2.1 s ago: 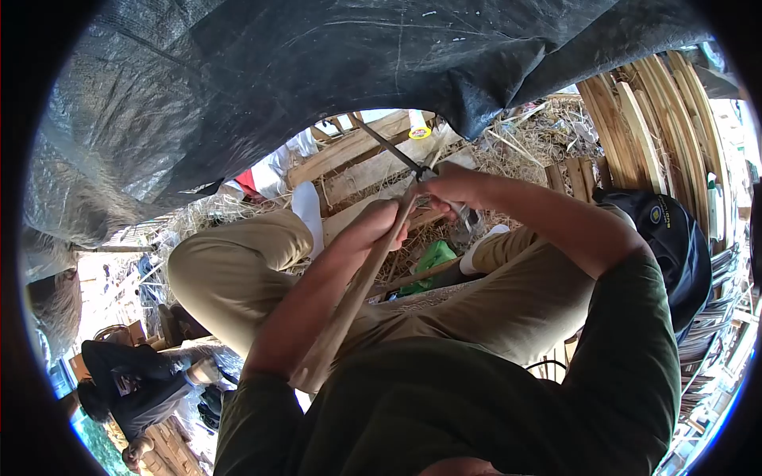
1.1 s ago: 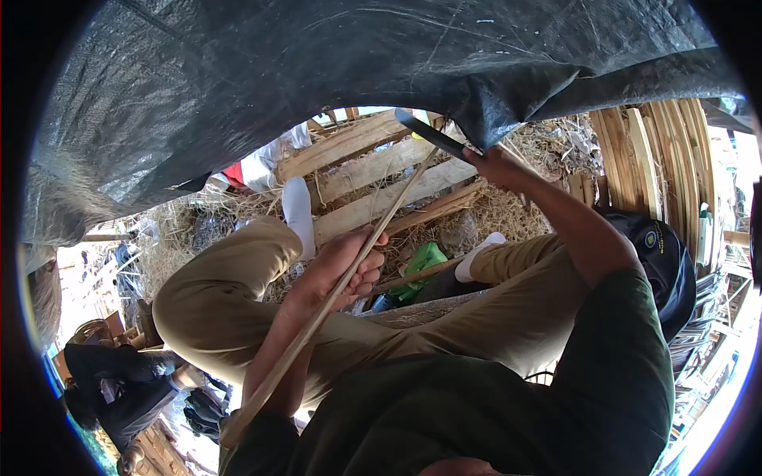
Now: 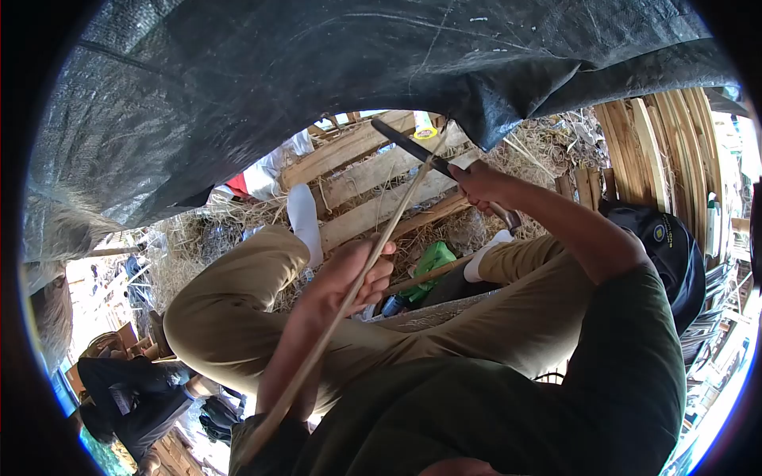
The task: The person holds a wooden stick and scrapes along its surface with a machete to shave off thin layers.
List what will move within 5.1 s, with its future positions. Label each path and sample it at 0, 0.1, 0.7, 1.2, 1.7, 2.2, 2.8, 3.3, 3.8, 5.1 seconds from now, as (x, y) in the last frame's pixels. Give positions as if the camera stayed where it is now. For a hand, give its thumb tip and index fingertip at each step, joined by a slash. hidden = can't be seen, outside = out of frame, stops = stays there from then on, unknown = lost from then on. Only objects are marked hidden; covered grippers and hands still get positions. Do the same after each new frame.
long dark machete: (432, 161) (430, 158) (455, 149) (427, 162) (422, 170) (437, 160) (433, 163) (434, 164) (430, 165) (422, 177)
right hand: (450, 166)/(465, 195) (454, 164)/(470, 193) (462, 152)/(482, 173) (444, 169)/(464, 181) (439, 182)/(460, 191) (450, 170)/(471, 177) (444, 176)/(467, 181) (446, 180)/(471, 191) (440, 179)/(463, 190) (437, 192)/(459, 204)

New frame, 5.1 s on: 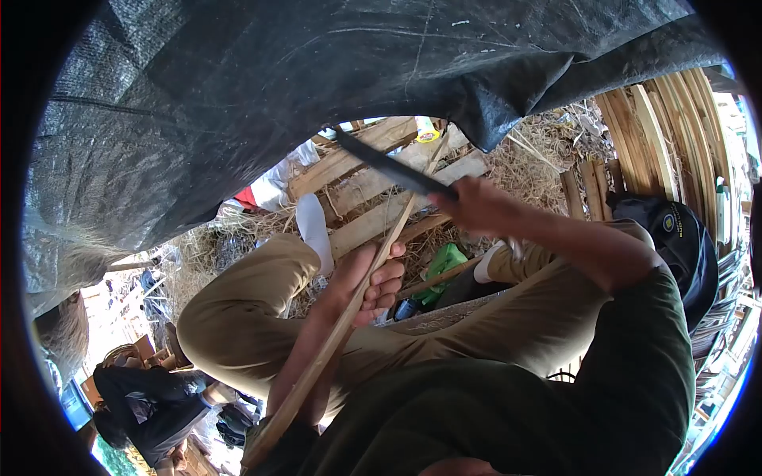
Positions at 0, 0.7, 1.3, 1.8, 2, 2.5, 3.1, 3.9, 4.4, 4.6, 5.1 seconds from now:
long dark machete: (420, 183) (413, 186) (431, 180) (418, 182) (426, 176) (426, 184) (431, 171) (414, 198) (423, 208) (423, 214) (437, 190)
flat wooden stick: (381, 256) (373, 253) (371, 264) (380, 265) (379, 265) (386, 264) (376, 258) (389, 259) (406, 279) (419, 280) (407, 290)
left hand: (394, 245)/(397, 253) (389, 242)/(391, 250) (389, 243)/(393, 254) (388, 234)/(396, 251) (388, 235)/(396, 252) (398, 238)/(404, 246) (393, 245)/(396, 251) (400, 247)/(406, 254) (419, 247)/(424, 257) (426, 251)/(432, 263) (439, 235)/(447, 245)
right hand: (436, 198)/(460, 208) (435, 202)/(448, 200) (445, 190)/(470, 209) (437, 193)/(463, 211) (444, 180)/(470, 197) (442, 192)/(462, 200) (442, 193)/(464, 199) (442, 213)/(446, 211) (434, 232)/(471, 234) (436, 230)/(465, 236) (449, 200)/(476, 229)

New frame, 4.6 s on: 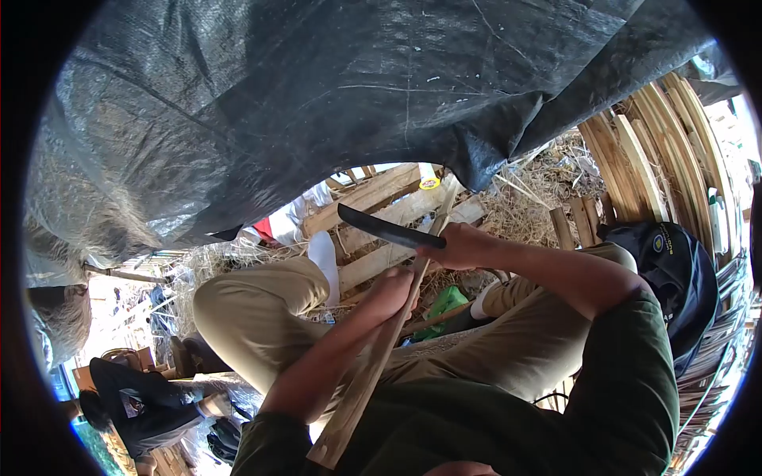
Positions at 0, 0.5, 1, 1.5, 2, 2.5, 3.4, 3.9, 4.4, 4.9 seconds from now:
long dark machete: (411, 238) (422, 218) (415, 236) (462, 219) (456, 224) (453, 222) (458, 224) (455, 221) (444, 226) (444, 222)
flat wooden stick: (407, 297) (394, 300) (393, 297) (396, 294) (397, 295) (398, 296) (395, 297) (386, 300) (379, 309) (379, 316)
left hand: (414, 272)/(419, 283) (422, 254)/(429, 262) (429, 255)/(434, 265) (424, 252)/(435, 261) (423, 252)/(433, 262) (424, 252)/(435, 261) (422, 255)/(433, 261) (411, 260)/(424, 264) (394, 276)/(408, 282) (399, 270)/(410, 279)
right hand: (420, 251)/(448, 259) (432, 226)/(457, 252) (437, 248)/(464, 276) (449, 238)/(469, 251) (463, 214)/(465, 255) (458, 227)/(465, 256) (453, 236)/(466, 252) (452, 235)/(462, 251) (439, 238)/(453, 251) (442, 238)/(454, 252)

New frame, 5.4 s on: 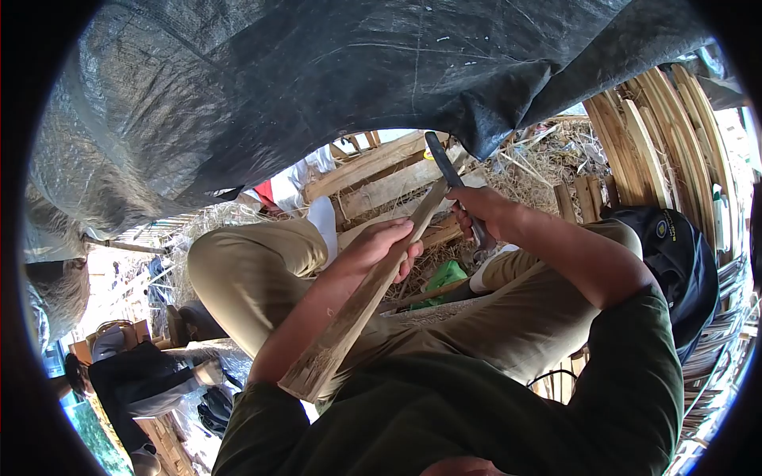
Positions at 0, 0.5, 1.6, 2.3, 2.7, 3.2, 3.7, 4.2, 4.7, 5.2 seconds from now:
long dark machete: (454, 180) (466, 177) (458, 178) (459, 177) (458, 176) (460, 180) (459, 177) (428, 195) (433, 191) (442, 166)
flat wooden stick: (380, 276) (387, 260) (404, 271) (405, 266) (402, 269) (406, 281) (404, 273) (388, 225) (410, 232) (389, 213)
left hand: (410, 220)/(421, 230) (417, 213)/(437, 218) (430, 252)/(440, 243) (428, 257)/(433, 256) (431, 252)/(432, 255) (430, 256)/(432, 258) (404, 254)/(430, 271) (380, 226)/(399, 231) (395, 244)/(408, 252) (380, 221)/(399, 222)
right hand: (448, 195)/(456, 207) (458, 183)/(460, 200) (446, 196)/(453, 205) (446, 197)/(454, 205) (446, 195)/(452, 202) (446, 202)/(452, 208) (444, 200)/(450, 206) (437, 213)/(441, 229) (443, 196)/(461, 201) (450, 172)/(469, 186)

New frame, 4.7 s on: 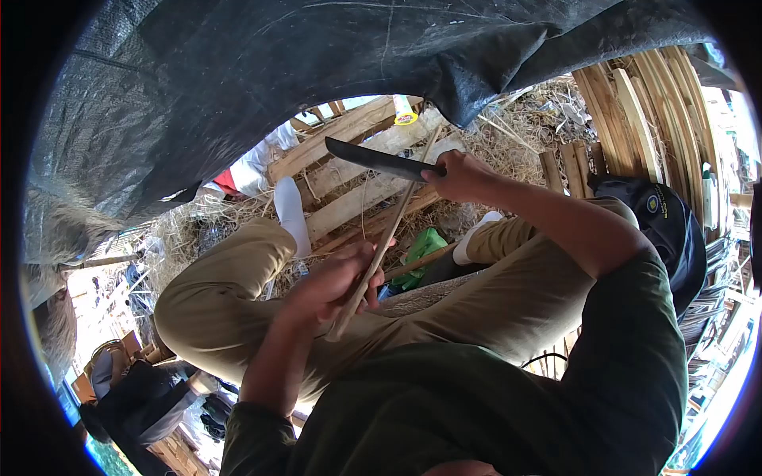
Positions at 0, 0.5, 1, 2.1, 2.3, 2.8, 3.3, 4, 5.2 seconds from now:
long dark machete: (412, 169) (420, 138) (387, 158) (400, 149) (378, 171) (395, 150) (366, 184) (397, 148) (388, 149)
flat wooden stick: (392, 224) (365, 201) (364, 196) (373, 190) (372, 192) (374, 188) (381, 193) (364, 190) (365, 190)
left hand: (376, 242)/(391, 245) (355, 213)/(377, 209) (357, 206)/(375, 203) (365, 205)/(382, 204) (366, 206)/(382, 205) (362, 203)/(382, 198) (370, 209)/(388, 208) (351, 208)/(380, 200) (353, 211)/(370, 189)
right hand: (425, 175)/(444, 177) (430, 144)/(450, 159) (402, 165)/(425, 173) (412, 149)/(427, 159) (400, 179)/(417, 188) (416, 156)/(430, 165) (388, 189)/(406, 204) (410, 152)/(425, 171) (400, 157)/(417, 175)

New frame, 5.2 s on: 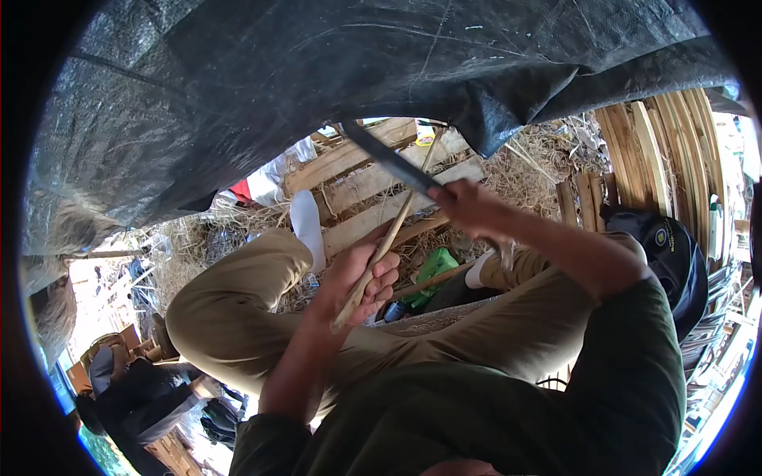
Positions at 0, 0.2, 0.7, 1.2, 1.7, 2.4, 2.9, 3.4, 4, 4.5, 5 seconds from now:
long dark machete: (418, 180) (426, 174) (408, 196) (431, 175) (413, 197) (423, 179) (407, 188) (431, 161) (426, 167) (404, 203) (416, 180)
left hand: (385, 245)/(400, 222) (385, 249)/(401, 224) (390, 250)/(408, 227) (387, 248)/(403, 225) (391, 248)/(409, 226) (373, 249)/(393, 231) (376, 253)/(393, 240) (376, 253)/(394, 228) (383, 251)/(400, 228) (392, 253)/(410, 234) (377, 246)/(395, 234)
right hand: (431, 190)/(444, 207) (441, 183)/(452, 196) (428, 206)/(435, 207) (440, 185)/(454, 207) (433, 203)/(443, 221) (439, 185)/(456, 208) (426, 201)/(440, 218) (445, 172)/(458, 193) (437, 182)/(454, 202) (429, 213)/(445, 222) (429, 193)/(446, 217)

